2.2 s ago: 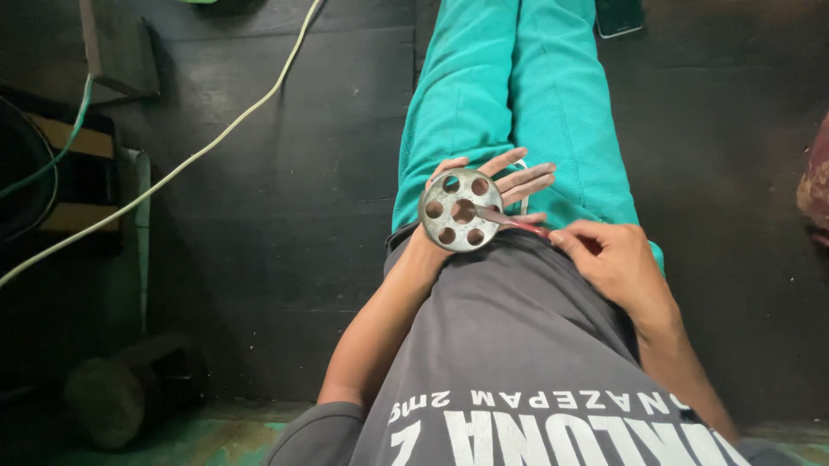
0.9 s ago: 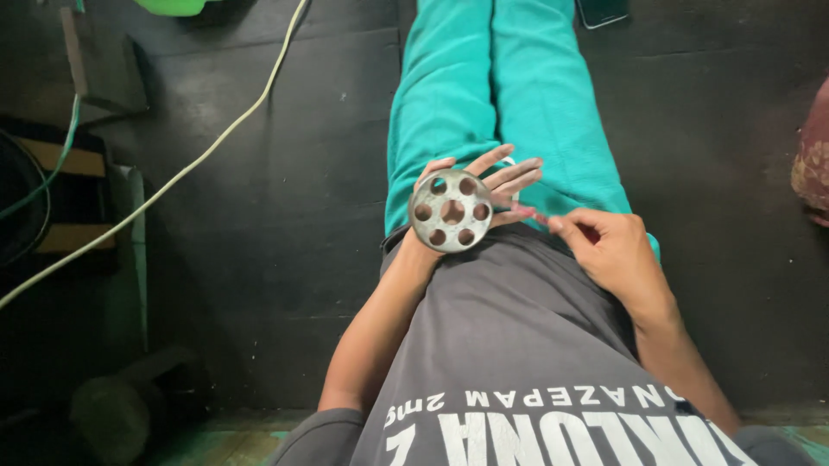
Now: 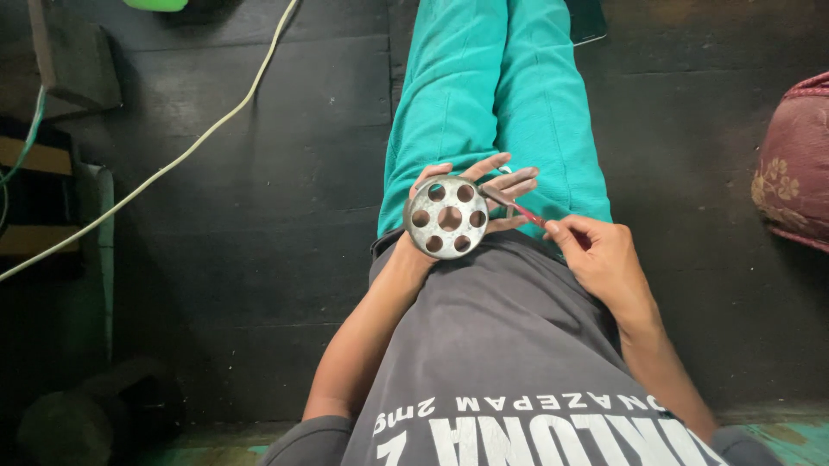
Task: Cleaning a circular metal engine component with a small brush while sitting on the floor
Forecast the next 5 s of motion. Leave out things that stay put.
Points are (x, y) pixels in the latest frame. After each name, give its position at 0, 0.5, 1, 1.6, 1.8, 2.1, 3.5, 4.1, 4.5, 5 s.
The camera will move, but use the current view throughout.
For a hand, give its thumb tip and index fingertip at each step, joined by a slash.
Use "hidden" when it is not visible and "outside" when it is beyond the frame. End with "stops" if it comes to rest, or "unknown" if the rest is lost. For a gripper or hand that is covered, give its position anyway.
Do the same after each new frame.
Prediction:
small red-handled brush: (534, 219) (528, 229) (551, 225) (509, 230) (525, 220) (512, 223) (537, 220) (509, 223) (506, 223) (545, 215)
left hand: (447, 164)/(508, 148) (449, 164)/(509, 151) (449, 163)/(507, 151) (447, 167)/(507, 154) (448, 170)/(511, 157) (449, 171)/(513, 159) stops
right hand: (553, 228)/(549, 245) (551, 239)/(547, 251) (565, 233)/(563, 241) (536, 236)/(533, 241) (550, 224)/(552, 221) (536, 224)/(539, 221) (558, 227)/(561, 229) (535, 224)/(539, 223) (532, 223)/(535, 224) (566, 218)/(570, 217)

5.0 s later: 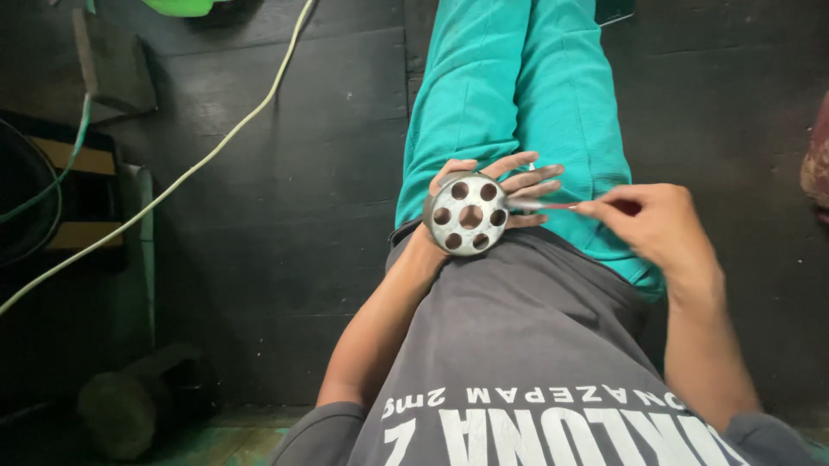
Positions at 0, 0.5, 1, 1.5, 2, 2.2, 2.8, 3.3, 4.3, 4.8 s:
small red-handled brush: (566, 206) (555, 213) (535, 212) (556, 203) (544, 213) (549, 212) (529, 216) (548, 214) (541, 220) (544, 219)
left hand: (470, 162)/(534, 153) (473, 168)/(537, 156) (477, 168)/(540, 162) (473, 166)/(540, 161) (473, 160)/(542, 159) (473, 162)/(542, 159) (460, 160)/(526, 146) (451, 151)/(516, 138) (458, 157)/(520, 142) (460, 156)/(520, 140)
right hand: (589, 208)/(592, 207) (577, 215)/(583, 216) (557, 209)/(568, 207) (578, 207)/(584, 200) (562, 217)/(572, 214) (568, 213)/(575, 212) (550, 223)/(555, 231) (559, 219)/(570, 235) (554, 228)/(566, 245) (561, 226)/(569, 241)

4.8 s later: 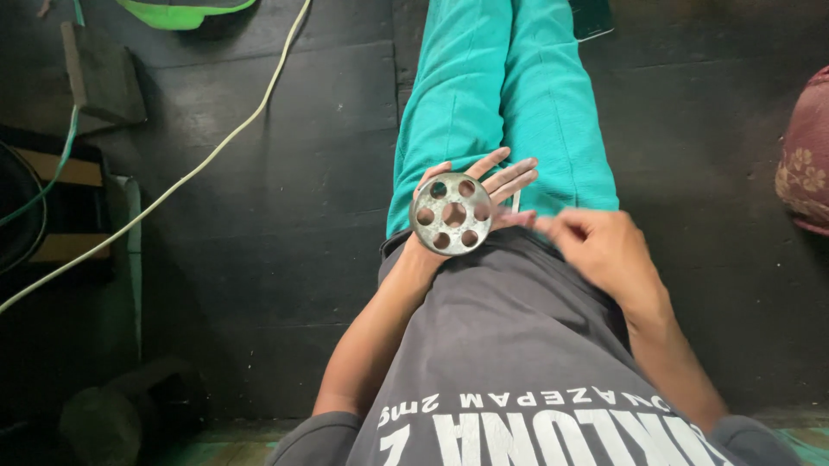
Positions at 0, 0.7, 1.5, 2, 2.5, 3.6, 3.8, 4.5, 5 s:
small red-handled brush: (531, 223) (557, 197) (531, 216) (535, 220) (535, 213) (524, 238) (537, 219) (534, 218) (527, 230)
right hand: (548, 229)/(556, 244) (577, 213)/(577, 229) (549, 226)/(555, 242) (549, 228)/(557, 239) (553, 222)/(558, 235) (545, 239)/(551, 252) (554, 227)/(556, 239) (550, 228)/(553, 241) (545, 240)/(546, 251)

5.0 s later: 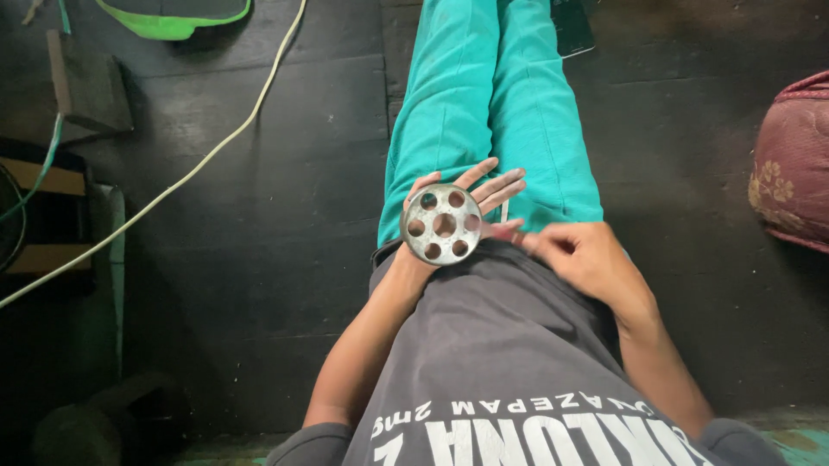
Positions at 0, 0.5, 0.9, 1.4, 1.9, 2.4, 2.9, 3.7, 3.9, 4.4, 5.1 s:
round metal engine part with holes: (442, 224) (448, 226) (464, 231) (461, 236) (451, 242) (448, 238) (458, 237) (473, 241) stops
small red-handled brush: (517, 237) (520, 240) (528, 239) (536, 245) (521, 238) (527, 235) (535, 235) (548, 255) (548, 244) stops
left hand: (436, 172)/(495, 156) (440, 173)/(501, 156) (460, 178)/(520, 161) (456, 188)/(510, 168) (440, 193)/(494, 169) (441, 188)/(492, 168) (455, 187)/(508, 167) (469, 193)/(528, 174) stops
right hand: (535, 247)/(535, 257) (535, 248)/(539, 263) (553, 251)/(555, 257) (560, 254)/(557, 259) (546, 253)/(545, 243) (549, 250)/(548, 251) (560, 252)/(556, 252) (571, 263)/(574, 269) (570, 256)/(574, 257) (575, 257)/(574, 257) (578, 260)/(576, 263)

